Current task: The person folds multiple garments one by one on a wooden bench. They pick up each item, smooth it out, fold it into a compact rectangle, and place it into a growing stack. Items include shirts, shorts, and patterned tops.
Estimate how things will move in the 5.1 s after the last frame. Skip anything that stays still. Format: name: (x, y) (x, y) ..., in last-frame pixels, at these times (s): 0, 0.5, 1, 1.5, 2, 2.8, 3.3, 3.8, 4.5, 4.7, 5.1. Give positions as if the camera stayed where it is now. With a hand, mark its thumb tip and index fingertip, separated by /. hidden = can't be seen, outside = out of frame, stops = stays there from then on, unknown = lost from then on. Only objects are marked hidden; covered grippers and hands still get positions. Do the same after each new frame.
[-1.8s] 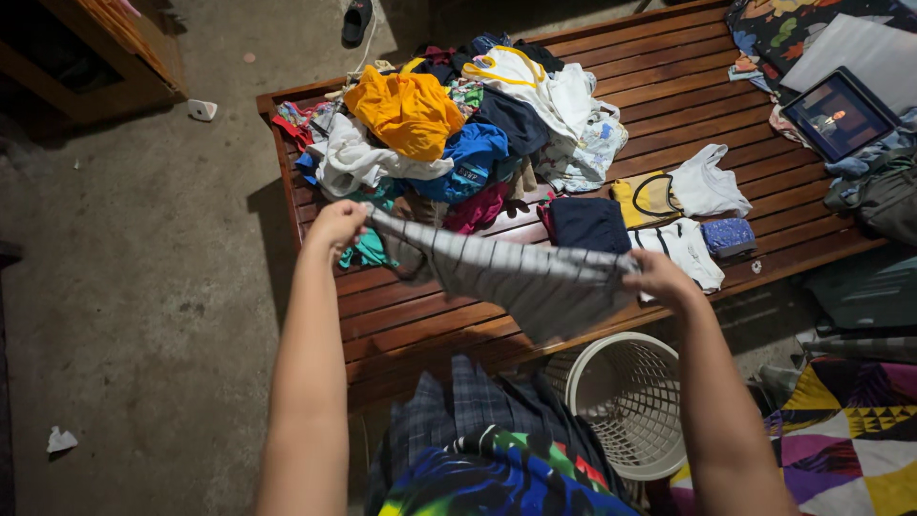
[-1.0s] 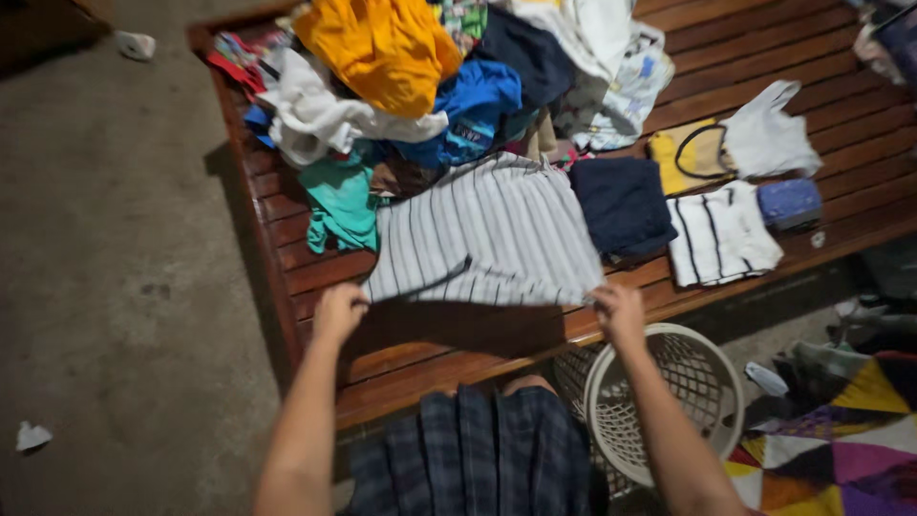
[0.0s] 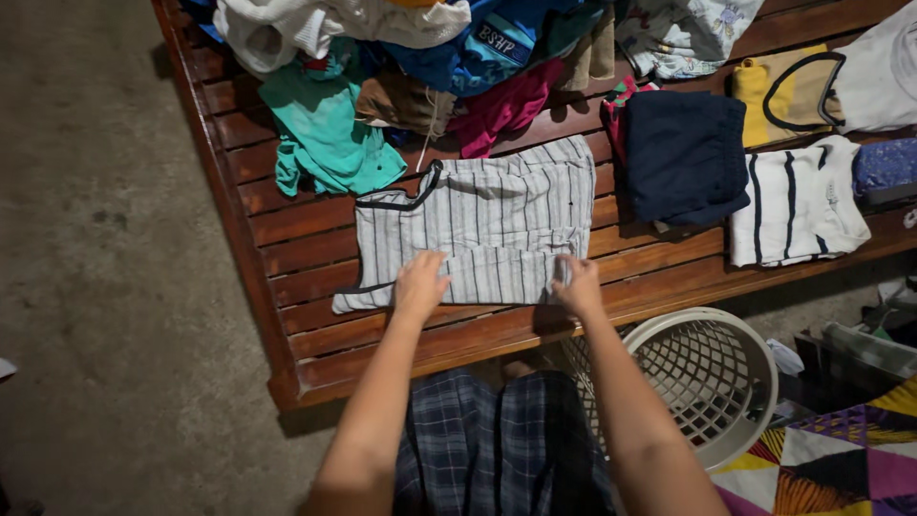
grey striped tank top: (480, 229) (488, 234) (486, 234) (477, 208) (479, 209) (466, 242) (462, 249) (457, 246) (434, 250) (438, 248) (438, 255)
left hand: (446, 279)/(443, 257) (456, 297)/(458, 290) (457, 272)/(447, 275) (418, 197)/(408, 166) (398, 206)/(394, 197) (504, 266)/(510, 241) (459, 244)/(460, 249) (480, 263)/(468, 240) (426, 266)/(396, 253) (454, 270)/(442, 243) (439, 255)/(431, 237)
right hand: (553, 285)/(562, 258) (558, 276)/(551, 257) (559, 250)/(561, 249) (563, 159)/(563, 141) (583, 165)/(586, 157) (548, 245)/(559, 228) (481, 273)/(483, 256) (509, 252)/(520, 238) (454, 262)/(459, 233) (450, 254)/(452, 224) (448, 258)/(465, 235)

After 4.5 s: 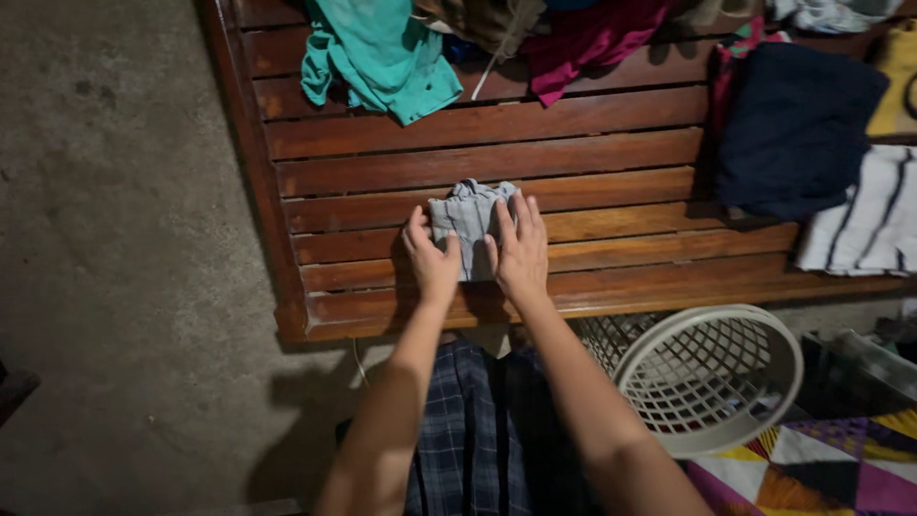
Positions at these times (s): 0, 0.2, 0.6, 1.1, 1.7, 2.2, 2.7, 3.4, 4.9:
grey striped tank top: (471, 226) (476, 222) (475, 232) (589, 408) outside outside outside outside outside
left hand: (452, 233)/(420, 210) (484, 243)/(476, 208) (470, 222)/(464, 198) (447, 208)/(550, 201) outside outside (910, 122)/(874, 94) (666, 160)/(634, 131) outside
right hand: (488, 236)/(502, 202) (483, 223)/(494, 188) (480, 228)/(506, 205) (599, 393)/(757, 366) outside outside (909, 170)/outside (842, 176)/(837, 151) (725, 200)/(712, 188)

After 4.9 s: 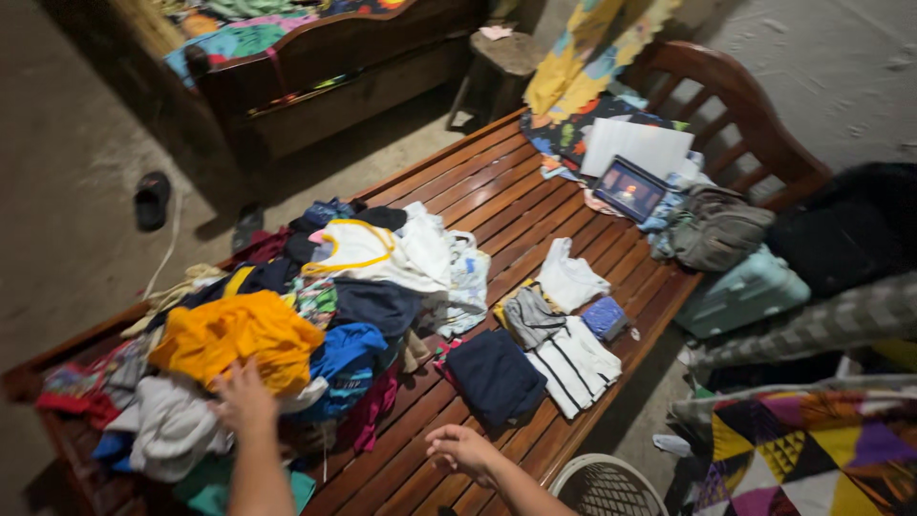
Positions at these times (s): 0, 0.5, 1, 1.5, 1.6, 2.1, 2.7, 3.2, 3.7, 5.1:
orange printed T-shirt: (239, 340) (286, 387) (442, 497) (424, 413) (413, 414) (372, 449) (400, 419) (388, 433) (380, 438) (408, 493)
left hand: (270, 395)/(251, 362) (386, 418)/(393, 406) (368, 504)/(360, 483) outside/(234, 495) outside/(213, 503) outside outside outside/(194, 505) outside outside
right hand: (435, 444)/(430, 440) (390, 418)/(383, 380) (441, 445)/(438, 436) (515, 420)/(500, 408) (508, 419)/(491, 407) (545, 392)/(535, 376) (576, 414)/(550, 405) (572, 385)/(525, 388) (605, 367)/(590, 360) (609, 406)/(587, 407)

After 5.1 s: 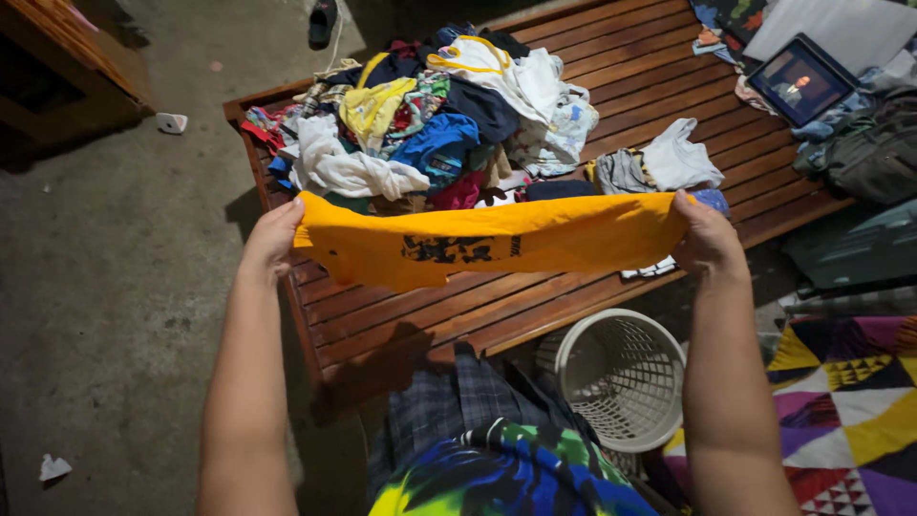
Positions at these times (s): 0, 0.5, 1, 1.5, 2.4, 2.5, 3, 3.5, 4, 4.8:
orange printed T-shirt: (484, 239) (482, 283) (452, 252) (451, 246) (469, 280) (468, 281) (469, 286) (469, 290) (453, 292) (452, 305)
left hand: (303, 202)/(320, 203) (299, 273)/(309, 275) (291, 243)/(291, 238) (321, 275)/(316, 265) (393, 330)/(386, 308) (394, 334)/(388, 310) (440, 328)/(435, 308) (411, 325)/(397, 307) (390, 278)/(378, 266) (386, 341)/(385, 332)
right hand: (677, 197)/(656, 200) (645, 218)/(629, 218) (603, 190)/(599, 191) (576, 217)/(583, 218) (567, 282)/(572, 279) (570, 288)/(573, 279) (469, 327)/(465, 306) (525, 295)/(545, 278) (515, 263)/(516, 255) (530, 293)/(528, 288)

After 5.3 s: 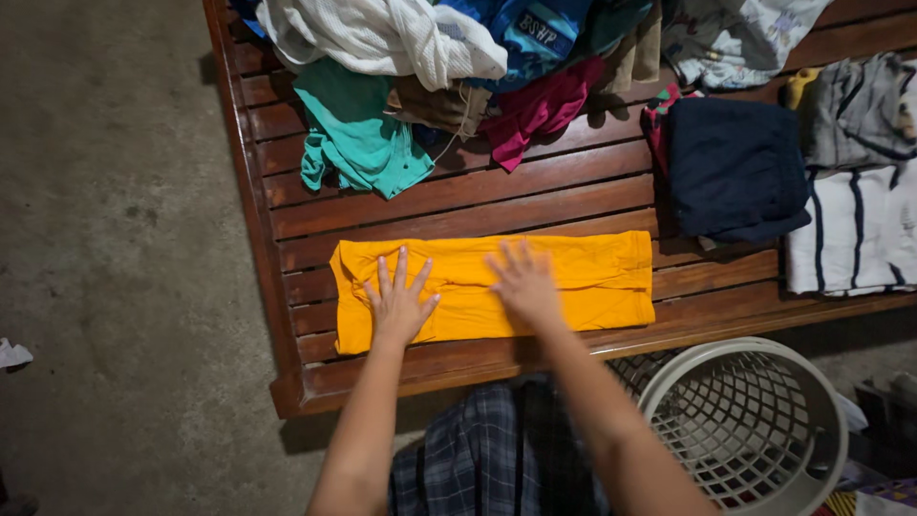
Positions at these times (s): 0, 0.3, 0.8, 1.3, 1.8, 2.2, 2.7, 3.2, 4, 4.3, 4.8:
orange printed T-shirt: (490, 287) (493, 292) (530, 226) (501, 231) (490, 233) (508, 233) (468, 232) (477, 247) outside outside outside
left hand: (436, 297)/(427, 259) (441, 304)/(430, 261) (464, 257)/(449, 215) (503, 212)/(506, 207) (511, 243)/(504, 206) (500, 218)/(504, 213) (458, 228)/(433, 196) (448, 230)/(461, 221) outside outside outside
right hand: (494, 288)/(491, 257) (630, 276)/(678, 271) (690, 199)/(704, 193) (515, 233)/(524, 238) (564, 234)/(596, 200) (570, 226)/(581, 205) (471, 237)/(478, 202) (470, 254)/(487, 229) outside outside outside

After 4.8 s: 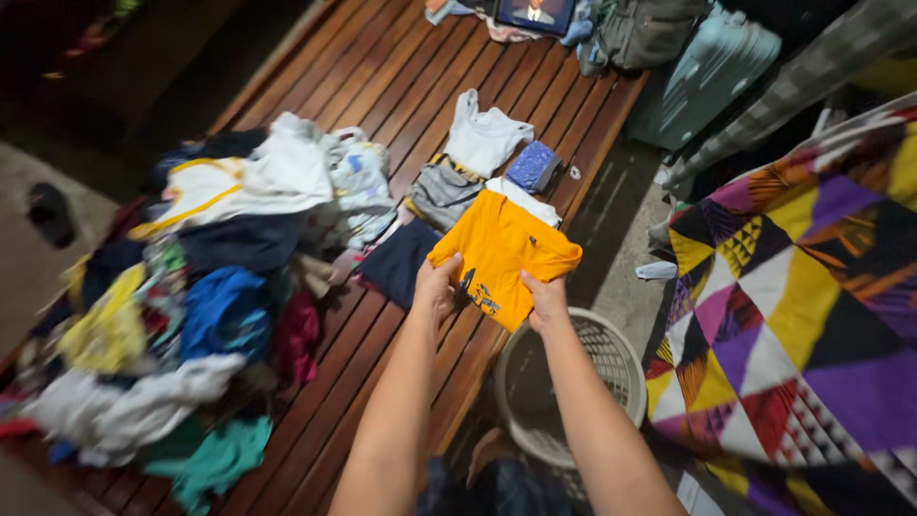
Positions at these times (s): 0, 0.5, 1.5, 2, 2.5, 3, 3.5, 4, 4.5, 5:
orange printed T-shirt: (502, 255) (497, 226) (482, 250) stops
white tank top with yellow trim: (244, 183) (244, 183) (244, 183) (244, 183) (216, 239) (320, 422) (306, 508) (279, 455) (252, 409) (287, 447)
left hand: (459, 254)/(454, 245) (473, 261)/(472, 234) (344, 315)/(342, 306) (206, 237)/(172, 213) (236, 226)/(236, 228) (197, 427)/(193, 421) outside outside outside outside
right hand: (521, 272)/(537, 248) (504, 260)/(528, 233) (441, 300)/(441, 289) (427, 324)/(424, 321) (354, 283)/(356, 264) (272, 394)/(261, 370) outside (252, 472)/(206, 491) (271, 412)/(285, 408) (323, 417)/(288, 394)

